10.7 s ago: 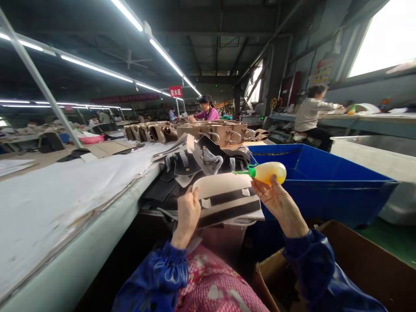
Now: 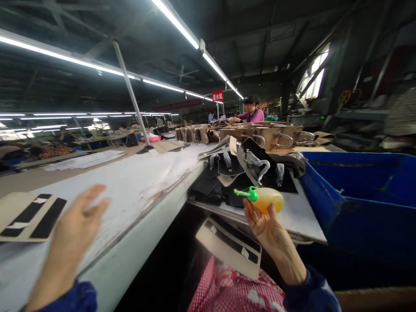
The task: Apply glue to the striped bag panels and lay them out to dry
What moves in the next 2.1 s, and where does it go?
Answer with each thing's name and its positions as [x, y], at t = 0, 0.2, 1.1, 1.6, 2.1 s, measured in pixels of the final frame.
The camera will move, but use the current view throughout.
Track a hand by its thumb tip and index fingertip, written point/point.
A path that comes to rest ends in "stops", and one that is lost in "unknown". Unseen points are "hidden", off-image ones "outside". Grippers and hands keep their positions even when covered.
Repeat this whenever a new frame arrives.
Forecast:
yellow glue bottle with green nozzle: [266, 199] [228, 222] [187, 255] [187, 258] hidden
beige and black striped bag panel: [229, 246] [230, 243] [231, 238] [234, 233] hidden
left hand: [139, 201]/[134, 190] [226, 244]/[218, 222] [193, 248]/[184, 243] [192, 249]/[184, 243] unknown
right hand: [271, 200]/[259, 196] [233, 219]/[217, 224] [197, 246]/[200, 232] [207, 225]/[210, 224] unknown

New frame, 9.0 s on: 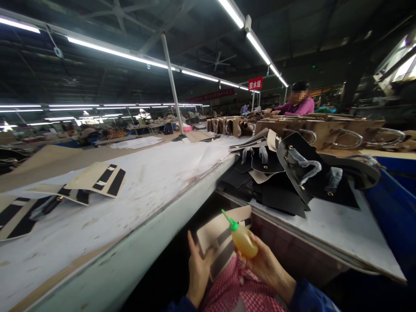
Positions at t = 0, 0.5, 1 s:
yellow glue bottle with green nozzle: [243, 240] [245, 239] [254, 180]
left hand: [212, 245]/[192, 232] [220, 241]/[219, 236] [211, 228]/[211, 227]
right hand: [248, 235]/[241, 235] [247, 230]/[241, 233] [254, 186]/[252, 170]

